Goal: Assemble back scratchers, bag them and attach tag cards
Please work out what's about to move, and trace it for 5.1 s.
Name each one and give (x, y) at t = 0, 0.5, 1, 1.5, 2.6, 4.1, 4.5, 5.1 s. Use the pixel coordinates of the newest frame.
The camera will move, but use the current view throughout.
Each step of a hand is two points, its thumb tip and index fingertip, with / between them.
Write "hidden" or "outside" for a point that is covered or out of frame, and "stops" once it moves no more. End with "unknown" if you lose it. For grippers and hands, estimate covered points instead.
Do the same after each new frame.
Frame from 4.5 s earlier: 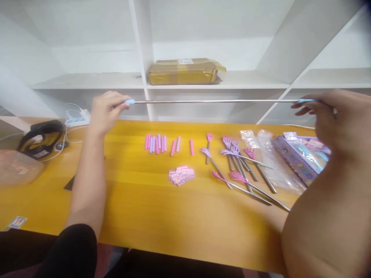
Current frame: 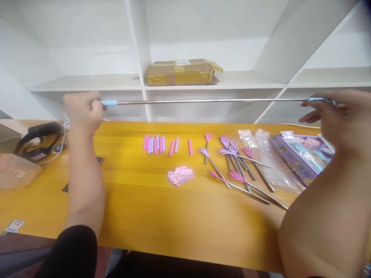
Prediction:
blue telescopic back scratcher: (206, 100) (182, 126) (182, 128) (180, 128) (182, 121) (218, 84) (219, 87) (194, 109)
left hand: (102, 104)/(108, 109) (159, 127)/(165, 129) (160, 129)/(164, 134) (159, 131)/(164, 134) (148, 121)/(151, 124) (80, 100)/(84, 103) (87, 103)/(92, 104) (139, 117)/(143, 120)

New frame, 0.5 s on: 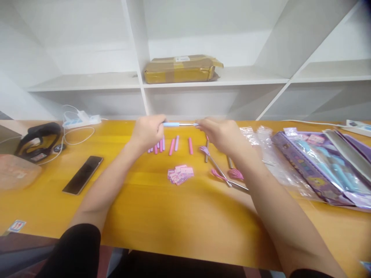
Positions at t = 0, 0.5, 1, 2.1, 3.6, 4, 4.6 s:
blue telescopic back scratcher: (181, 124) (181, 126) (180, 127) (181, 120) (218, 80) (219, 83) (193, 107)
left hand: (158, 126)/(164, 128) (159, 128)/(163, 133) (158, 130)/(163, 133) (147, 120)/(149, 123) (76, 100)/(80, 102) (83, 102)/(88, 103) (137, 116)/(141, 119)
right hand: (201, 127)/(195, 128) (202, 127)/(199, 128) (198, 130)/(197, 130) (206, 128)/(212, 124) unknown

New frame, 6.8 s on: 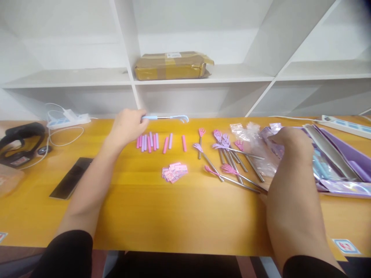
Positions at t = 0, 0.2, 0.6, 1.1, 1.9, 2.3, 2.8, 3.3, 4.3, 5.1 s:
blue telescopic back scratcher: (161, 117) (162, 111) (164, 99) hidden hidden (206, 117) (207, 119) (219, 123) (216, 121) (190, 120)
clear plastic bag: (268, 141) (280, 136) (252, 91) (174, 117) (94, 92) (102, 109) (104, 101) (113, 106) (120, 105) (112, 105)
left hand: (142, 120)/(143, 126) (145, 120)/(152, 110) (166, 127)/(168, 123) unknown
right hand: (264, 129)/(279, 135) (284, 120)/(289, 122) (261, 96)/(263, 103) (187, 133)/(188, 135) unknown

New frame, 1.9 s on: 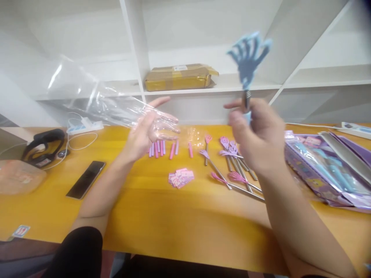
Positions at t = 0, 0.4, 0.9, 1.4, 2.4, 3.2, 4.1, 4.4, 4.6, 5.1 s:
blue telescopic back scratcher: hidden (210, 125) (211, 127) (223, 131) (220, 129) (195, 127) (168, 128) (160, 130) (160, 127) (161, 122)
clear plastic bag: (113, 104) (119, 118) (120, 111) (128, 116) (134, 115) (127, 115) (149, 124) (153, 125) (155, 122) (159, 119)
left hand: (157, 108)/(166, 101) (190, 141)/(187, 130) (185, 134)/(176, 128) (176, 121)/(169, 120) (182, 127)/(180, 127) (176, 120)/(174, 122) (182, 128)/(183, 130) (196, 143)/(195, 141) (197, 145)/(194, 144) (188, 133)/(188, 139)

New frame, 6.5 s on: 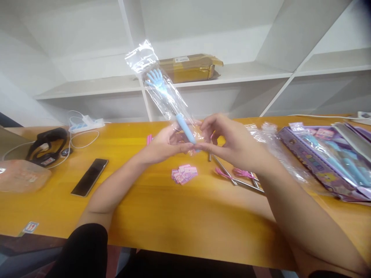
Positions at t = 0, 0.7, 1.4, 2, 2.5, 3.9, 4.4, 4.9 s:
blue telescopic back scratcher: (173, 110) (173, 116) (175, 138) (181, 172) (182, 176) (188, 183) (185, 181) (183, 177)
clear plastic bag: (165, 97) (161, 94) (173, 131) (182, 166) (182, 171) (188, 177) (186, 174) (184, 171)
pink tag card: hidden hidden hidden hidden (195, 163) (195, 138) (197, 126) (187, 148)
left hand: (198, 147)/(201, 125) (198, 153)/(201, 135) (171, 113)/(170, 113) (185, 137)/(182, 130) (186, 141)/(184, 139) (192, 155)/(198, 148) (193, 141)/(189, 141) (191, 132)/(182, 141)
right hand: (193, 145)/(203, 132) (196, 142)/(203, 154) (188, 162)/(190, 166) (196, 173)/(194, 168) (201, 164)/(205, 166) (195, 139)/(196, 141) (200, 129)/(197, 133) (194, 149)/(200, 154)

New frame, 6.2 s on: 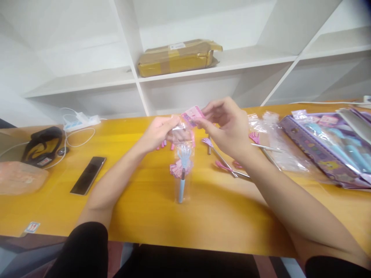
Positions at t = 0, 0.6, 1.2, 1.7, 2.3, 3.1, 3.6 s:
blue telescopic back scratcher: (183, 176) (183, 179) (183, 178) (183, 178) (185, 175) (186, 172) (186, 169)
pink tag card: (193, 116) (185, 125) (182, 134) (183, 133) (186, 133) (186, 132) (186, 129)
left hand: (182, 116)/(185, 131) (182, 119)/(191, 127) (181, 116)/(188, 129) (183, 116)/(193, 129) (198, 141)/(195, 124) (197, 143)/(196, 135) (192, 132)/(188, 136)
right hand: (193, 121)/(203, 115) (193, 124)/(191, 123) (193, 130)/(185, 130) (192, 130)/(188, 123) (198, 122)/(195, 125) (196, 134)/(196, 135) (189, 132)/(190, 126)

